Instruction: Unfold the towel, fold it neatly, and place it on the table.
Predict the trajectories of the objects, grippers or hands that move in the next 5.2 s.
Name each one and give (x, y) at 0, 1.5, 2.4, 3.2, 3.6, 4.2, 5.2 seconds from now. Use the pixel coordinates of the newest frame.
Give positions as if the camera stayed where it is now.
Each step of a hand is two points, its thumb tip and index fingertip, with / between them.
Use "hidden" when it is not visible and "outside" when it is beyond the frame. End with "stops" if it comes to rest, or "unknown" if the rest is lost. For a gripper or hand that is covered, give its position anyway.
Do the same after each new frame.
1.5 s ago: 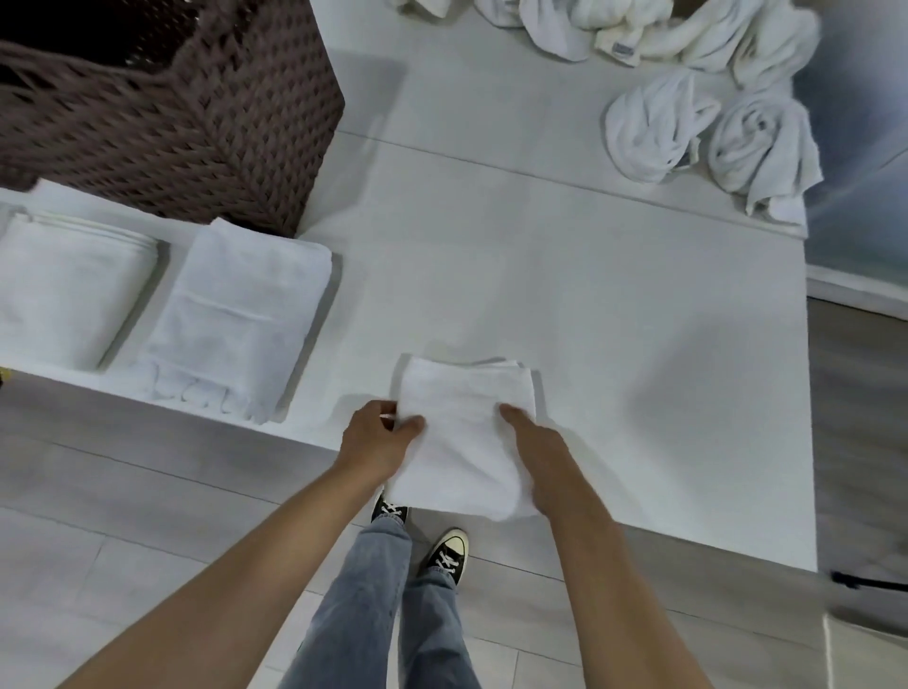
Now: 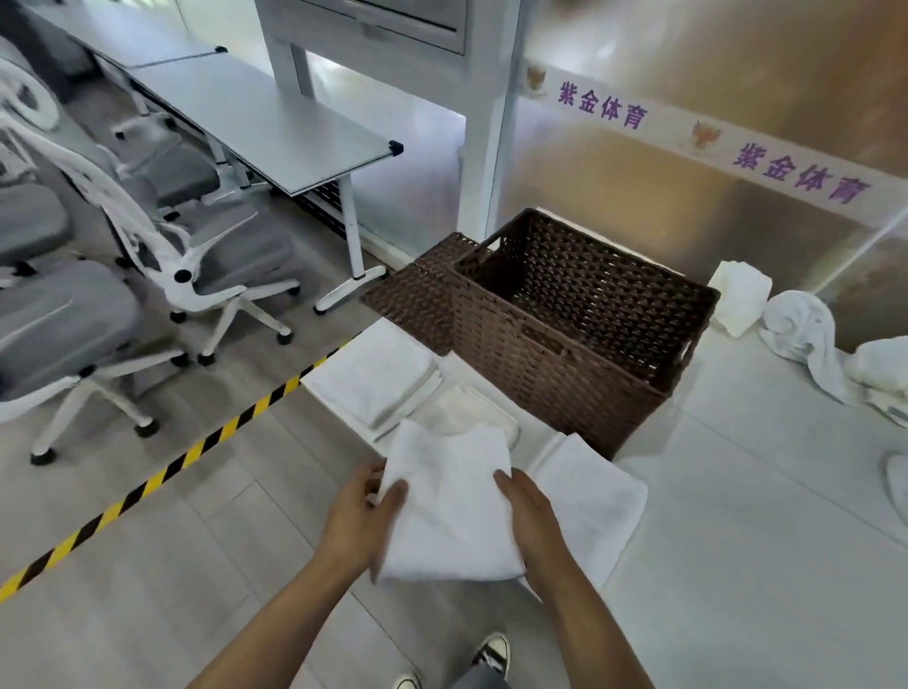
white towel: (448, 504) (385, 388) (368, 371) (368, 371) hidden hidden hidden
white towel with QR label: (898, 486) (898, 486) (898, 486) (898, 486) (898, 486) (898, 486) (867, 585)
left hand: (401, 483)/(396, 469) (351, 374)/(361, 369) (458, 399)/(474, 395) (690, 552)/(703, 545) (810, 566)/(822, 560) (825, 587)/(825, 562) (771, 611)/(770, 576)
right hand: (495, 473)/(485, 471) (383, 384)/(399, 362) (508, 434)/(530, 415) (758, 627)/(781, 602) (899, 660)/outside outside (854, 640)/(849, 633)

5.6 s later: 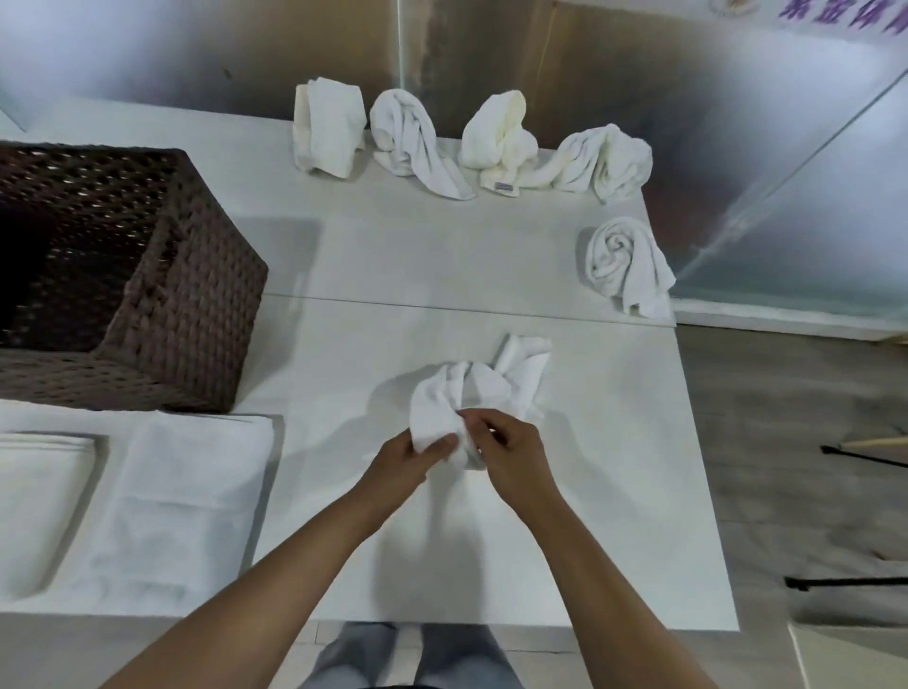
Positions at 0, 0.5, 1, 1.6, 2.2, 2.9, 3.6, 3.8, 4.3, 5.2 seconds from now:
white towel with QR label: (475, 398) (445, 427) (468, 444) (412, 457) (374, 434) (479, 274) outside outside (439, 490) (460, 479)
left hand: (453, 437)/(455, 426) (338, 411)/(353, 417) (439, 415)/(418, 307) (417, 272)/(398, 280) (386, 281)/(359, 273) (297, 39)/(312, 40) outside outside (274, 481)/(292, 487) (348, 365)/(339, 369)
right hand: (475, 422)/(459, 416) (591, 374)/(580, 363) (532, 348)/(551, 372) (372, 286)/(377, 180) (442, 217)/(418, 229) outside outside outside (669, 499)/(653, 507) (607, 404)/(598, 409)

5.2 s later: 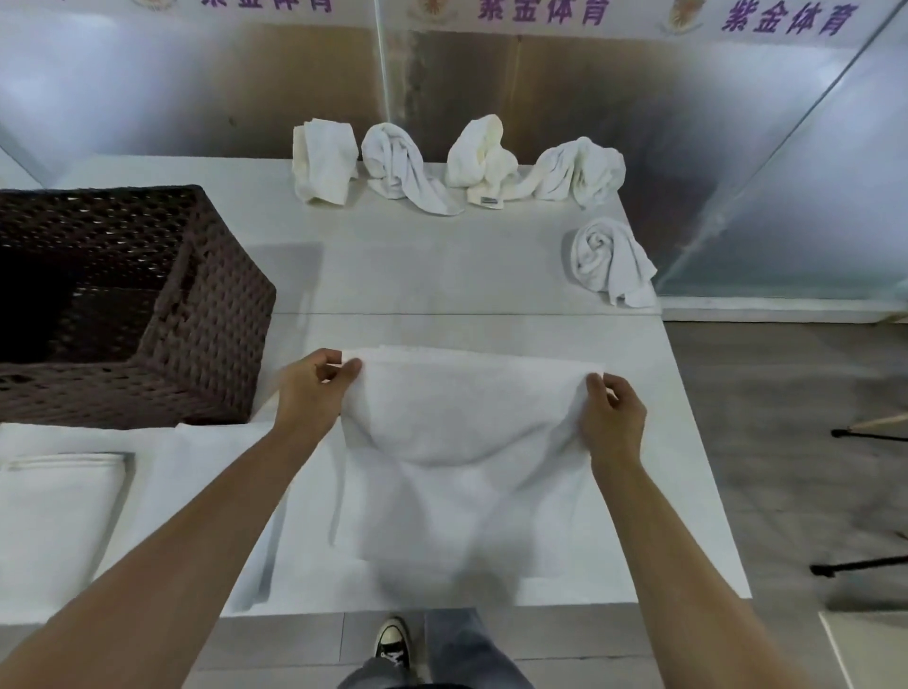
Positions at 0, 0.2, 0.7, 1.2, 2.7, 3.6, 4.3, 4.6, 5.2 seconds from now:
white towel with QR label: (465, 457) (465, 441) (461, 450) (453, 477) (460, 475) (454, 471) (460, 502) (462, 526) (446, 508)
left hand: (355, 361)/(348, 366) (371, 343)/(364, 346) (368, 430)/(359, 424) (347, 550)/(337, 560) (374, 427)/(365, 412) (444, 516)/(430, 483) (423, 639)/(442, 566) (427, 581)/(429, 581) (401, 488)/(395, 488)
right hand: (595, 378)/(587, 384) (579, 365)/(572, 369) (559, 426)/(560, 421) (556, 562)/(552, 586) (572, 448)/(568, 439) (490, 533)/(494, 509) (509, 607)/(497, 565) (511, 579)/(513, 573) (490, 480)/(494, 486)

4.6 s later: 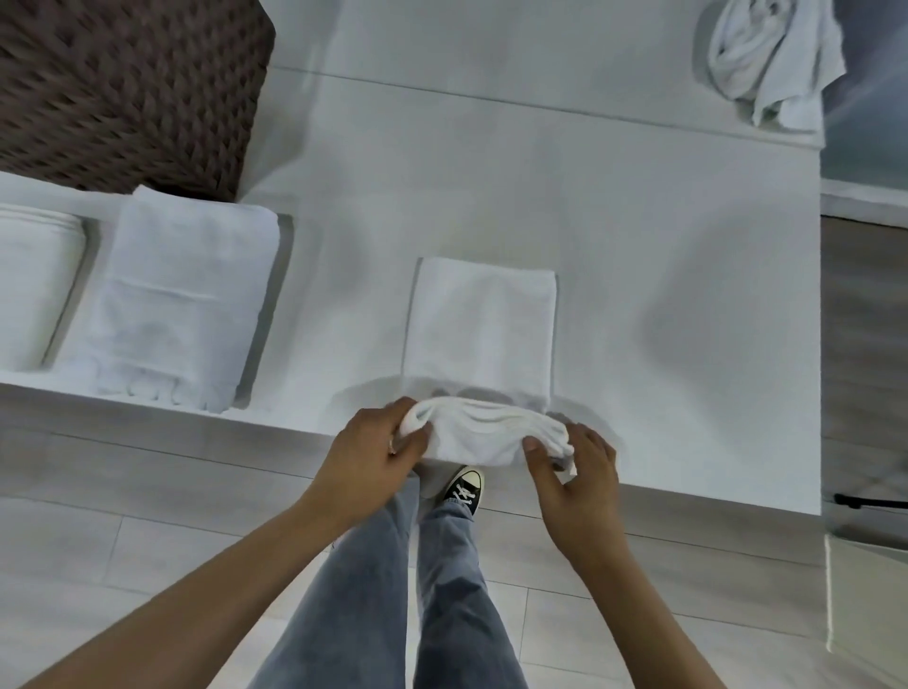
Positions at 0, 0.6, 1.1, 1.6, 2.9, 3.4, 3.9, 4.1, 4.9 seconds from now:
white towel with QR label: (480, 369) (464, 347) (470, 369) (451, 386) outside (3, 292) (12, 282) (2, 282) (2, 282)
left hand: (426, 421)/(428, 422) (409, 311)/(403, 313) (418, 378)/(397, 375) (382, 388)/(379, 394) outside outside outside outside outside
right hand: (531, 438)/(533, 434) (527, 322)/(529, 332) (524, 377)/(547, 372) (507, 390)/(502, 386) outside outside outside outside (56, 215)/(73, 121)

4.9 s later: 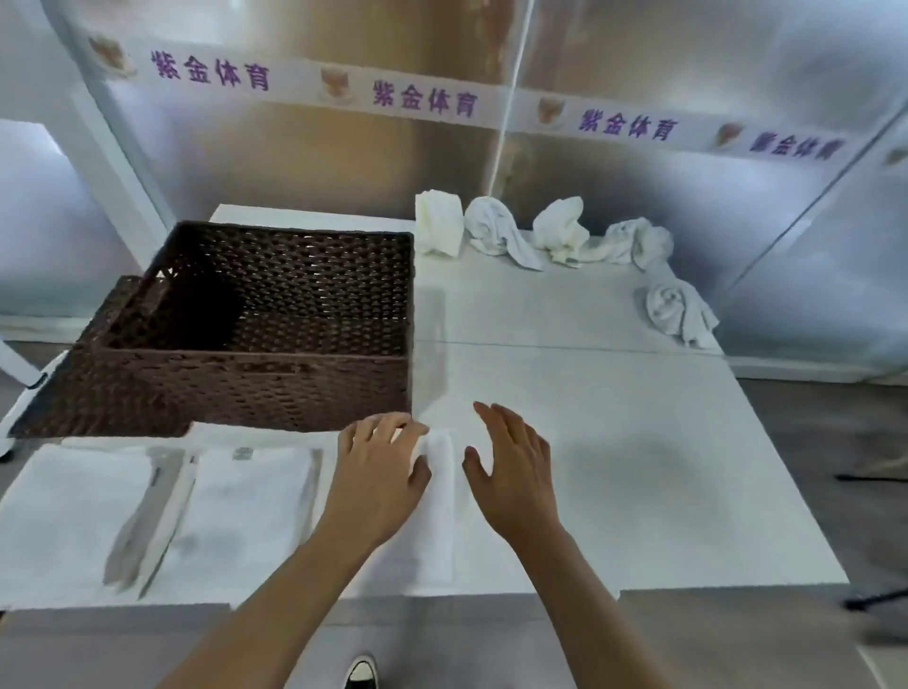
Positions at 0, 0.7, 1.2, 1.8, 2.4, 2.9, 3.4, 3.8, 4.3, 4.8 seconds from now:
stained white towel: (680, 310) (680, 310) (680, 310) (680, 310) (672, 313) (664, 359) (645, 391) (653, 382) (693, 360) (717, 273)
left hand: (417, 465)/(422, 437) (650, 494)/(641, 474) (638, 433)/(637, 419) (624, 438)/(615, 407) (622, 448)/(618, 402) (627, 439)/(616, 405) (621, 439)/(618, 437) (605, 385)/(613, 380) (609, 285)/(616, 283) (657, 110)/(651, 112)
right hand: (473, 450)/(481, 406) (688, 492)/(692, 458) (711, 444)/(712, 418) (708, 363)/(708, 339) (686, 355)/(678, 337) (668, 429)/(650, 408) (668, 485)/(664, 448) (705, 428)/(708, 427) (771, 349)/(777, 343) (885, 148)/(871, 159)

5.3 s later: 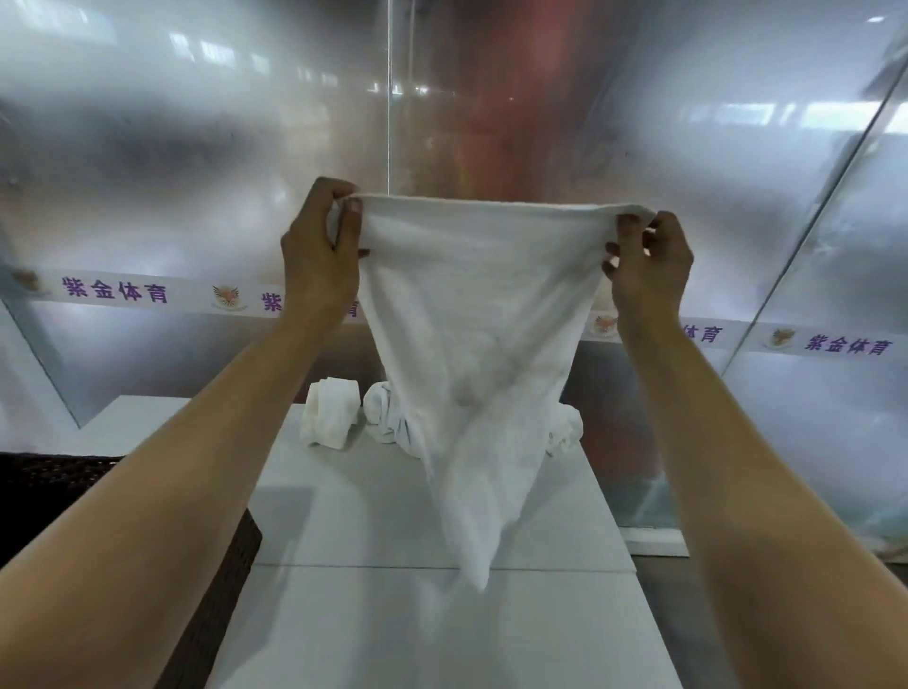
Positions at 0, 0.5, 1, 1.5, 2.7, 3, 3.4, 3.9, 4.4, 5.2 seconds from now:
stained white towel: (482, 362) (460, 405) outside outside outside outside outside outside outside outside
left hand: (348, 197)/(357, 203) (321, 326)/(338, 323) outside outside (334, 587)/(334, 589) (355, 573)/(355, 571) outside outside outside outside
right hand: (627, 210)/(624, 227) (631, 359)/(626, 365) (560, 686)/outside outside (524, 604)/(518, 618) (527, 593)/(520, 598) outside outside outside outside

